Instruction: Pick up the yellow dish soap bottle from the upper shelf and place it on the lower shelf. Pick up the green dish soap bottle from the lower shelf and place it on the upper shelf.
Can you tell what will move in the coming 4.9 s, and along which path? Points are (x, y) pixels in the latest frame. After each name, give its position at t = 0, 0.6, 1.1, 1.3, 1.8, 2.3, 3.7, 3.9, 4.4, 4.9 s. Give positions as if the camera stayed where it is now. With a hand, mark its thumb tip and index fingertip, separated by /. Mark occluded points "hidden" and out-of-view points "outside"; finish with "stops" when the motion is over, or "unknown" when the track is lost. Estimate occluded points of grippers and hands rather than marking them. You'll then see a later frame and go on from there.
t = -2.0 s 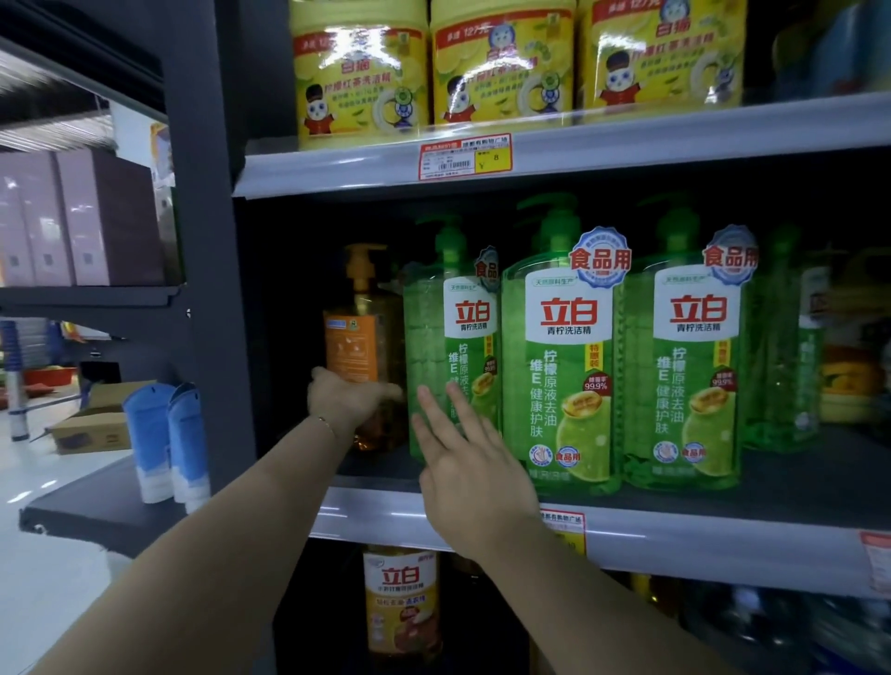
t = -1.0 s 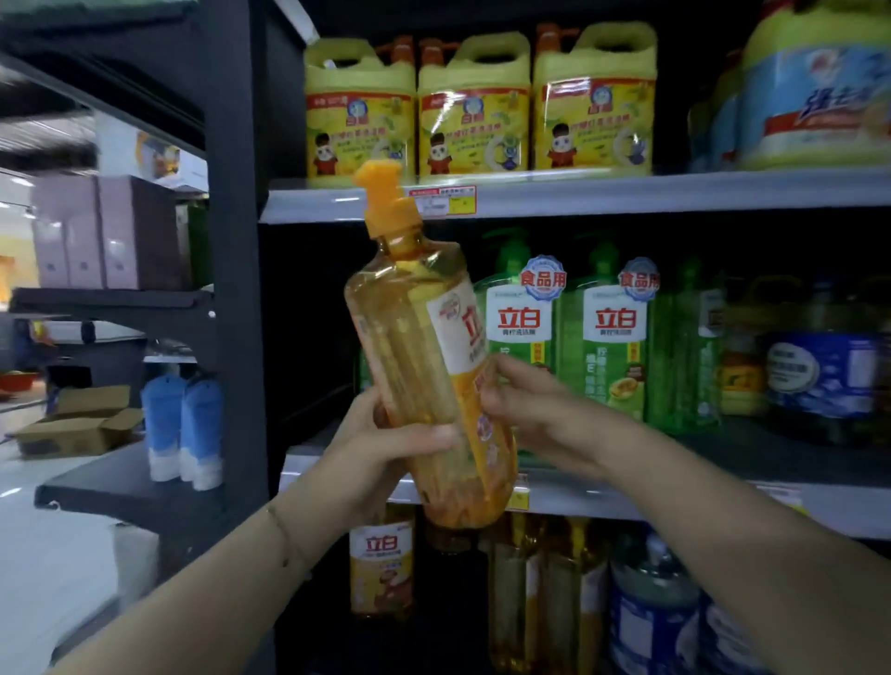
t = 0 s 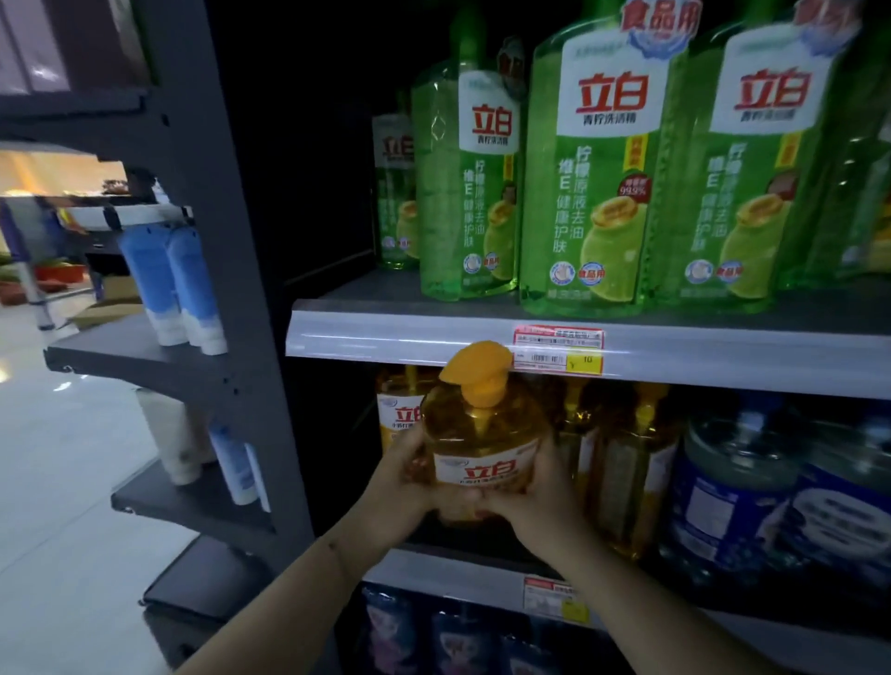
yellow dish soap pump bottle: (482, 445) (482, 458) (483, 456) (483, 453) (489, 431) (497, 425) hidden hidden hidden hidden
yellow dish soap pump bottle: (402, 415) (402, 415) (402, 415) (415, 419) (412, 434) (443, 457) hidden hidden hidden hidden
left hand: (475, 497)/(468, 432) (477, 483)/(461, 435) (458, 459)/(442, 436) (425, 436)/(375, 409) (429, 448)/(396, 413) (457, 474)/(430, 430) outside outside outside outside
right hand: (458, 498)/(494, 416) (474, 500)/(523, 434) (469, 529)/(485, 465) (459, 527)/(469, 457) (464, 507)/(497, 435) (461, 494)/(462, 499) outside outside outside outside

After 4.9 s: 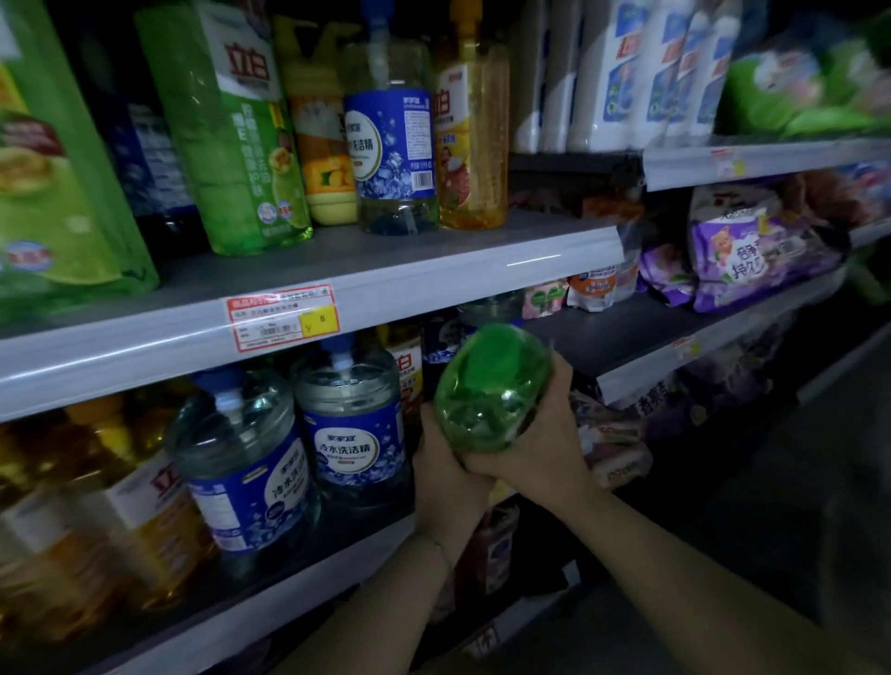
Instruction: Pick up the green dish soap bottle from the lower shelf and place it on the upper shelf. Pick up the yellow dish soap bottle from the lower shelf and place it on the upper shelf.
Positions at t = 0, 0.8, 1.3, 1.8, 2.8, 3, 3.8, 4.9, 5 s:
green dish soap pump bottle: (493, 390) (28, 6) hidden outside outside outside stops
yellow dish soap pump bottle: (405, 373) (405, 373) (405, 373) (405, 373) (405, 373) (405, 373) (405, 373) (416, 389) (420, 389)
left hand: (502, 446)/(468, 399) (126, 250)/outside unknown

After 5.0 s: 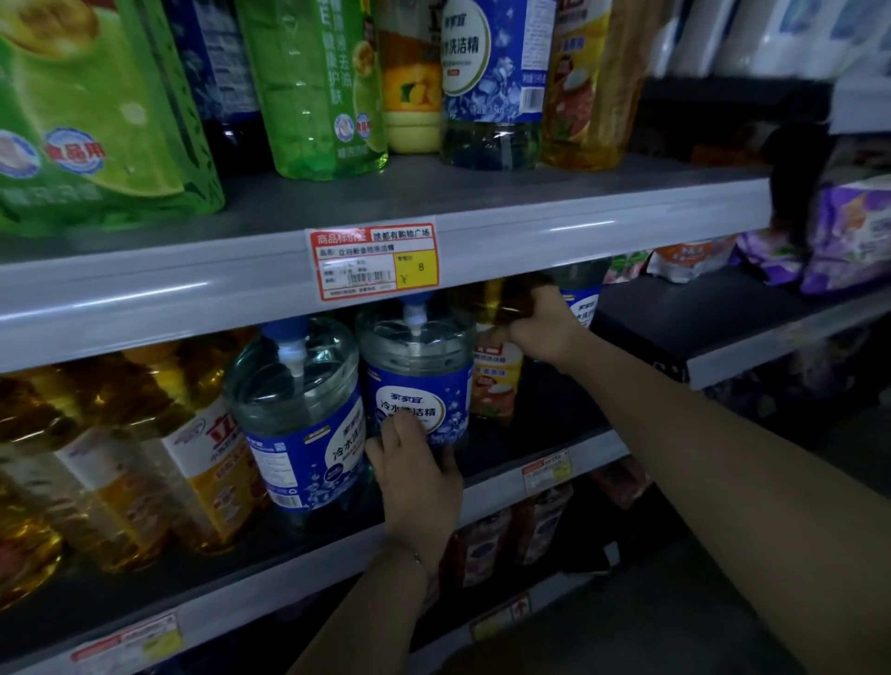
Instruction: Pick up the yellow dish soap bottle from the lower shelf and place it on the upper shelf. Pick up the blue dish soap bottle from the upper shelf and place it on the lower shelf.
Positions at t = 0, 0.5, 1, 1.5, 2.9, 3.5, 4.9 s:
yellow dish soap pump bottle: (494, 355) (551, 404) (315, 562) outside outside hidden hidden
left hand: (442, 451)/(423, 435) (522, 482)/(471, 403) (369, 591)/(329, 460) outside outside (434, 65)/(430, 1) (521, 58)/(494, 60)
right hand: (477, 339)/(486, 297) (538, 434)/(547, 351) (340, 602)/(289, 450) outside outside (511, 72)/(521, 15) (436, 101)/(511, 56)

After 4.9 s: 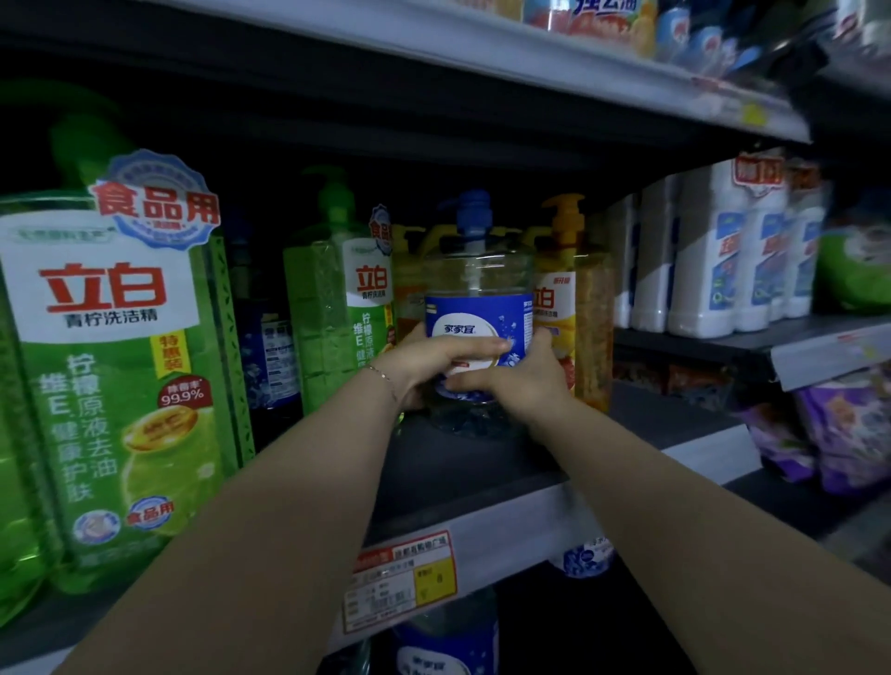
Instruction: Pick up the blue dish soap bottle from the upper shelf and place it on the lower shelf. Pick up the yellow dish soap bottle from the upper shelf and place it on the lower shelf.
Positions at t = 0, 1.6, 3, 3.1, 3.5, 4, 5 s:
clear pump bottle with blue label: (477, 331) (698, 631) (526, 581) stops
yellow dish soap pump bottle: (571, 317) (571, 317) (571, 317) (571, 317) (571, 317) (571, 321) (514, 300)
left hand: (511, 353)/(490, 342) outside/(654, 603) unknown
right hand: (445, 386)/(503, 340) outside/(730, 607) (568, 586)/(551, 570) (567, 568)/(557, 573) (662, 398)/(660, 372) (537, 363)/(595, 331) (527, 445)/(520, 292)

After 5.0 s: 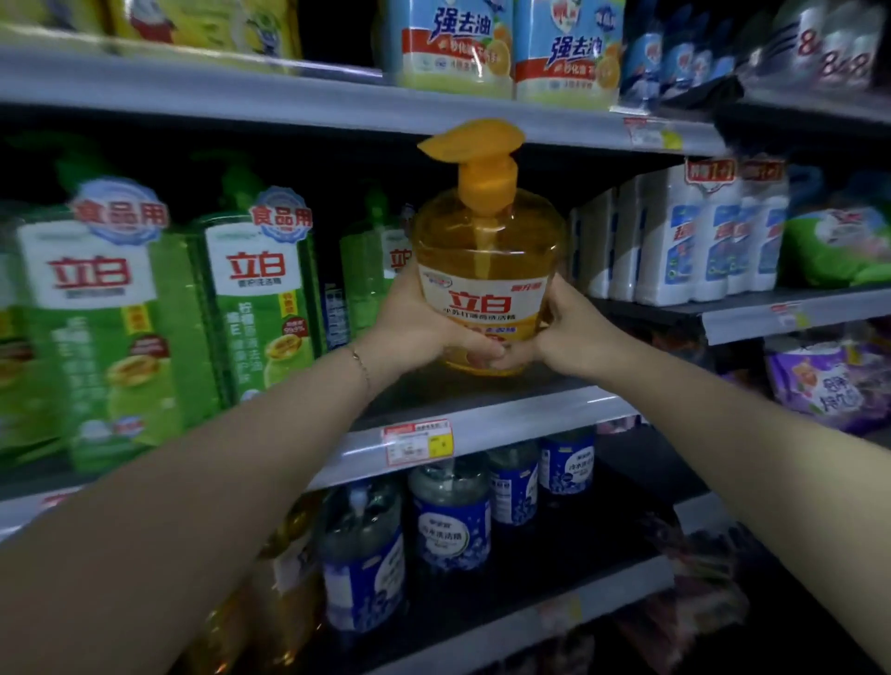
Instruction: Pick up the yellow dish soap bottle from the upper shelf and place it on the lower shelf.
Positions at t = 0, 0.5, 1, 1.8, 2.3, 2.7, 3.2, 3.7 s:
yellow dish soap pump bottle: (489, 276) (288, 471) outside outside outside outside outside outside

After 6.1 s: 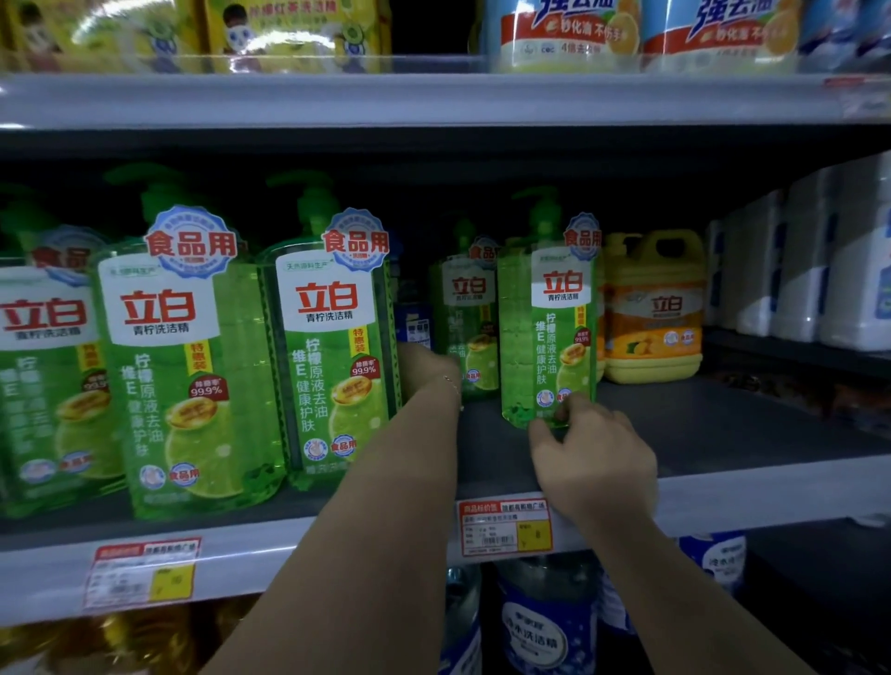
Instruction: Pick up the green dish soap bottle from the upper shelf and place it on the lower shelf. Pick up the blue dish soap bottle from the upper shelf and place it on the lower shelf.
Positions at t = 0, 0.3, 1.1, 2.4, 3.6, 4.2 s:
clear pump bottle with blue label: (412, 323) (411, 325) (459, 327) (513, 348) (731, 665) (675, 623)
left hand: (451, 359)/(406, 350) (430, 359)/(381, 340) (506, 363)/(409, 335) (544, 414)/(474, 315) outside/(666, 600) outside/(619, 591)
right hand: (543, 404)/(559, 403) (544, 402)/(559, 407) (503, 421)/(520, 374) (501, 451)/(545, 317) outside/(726, 660) outside/(708, 591)

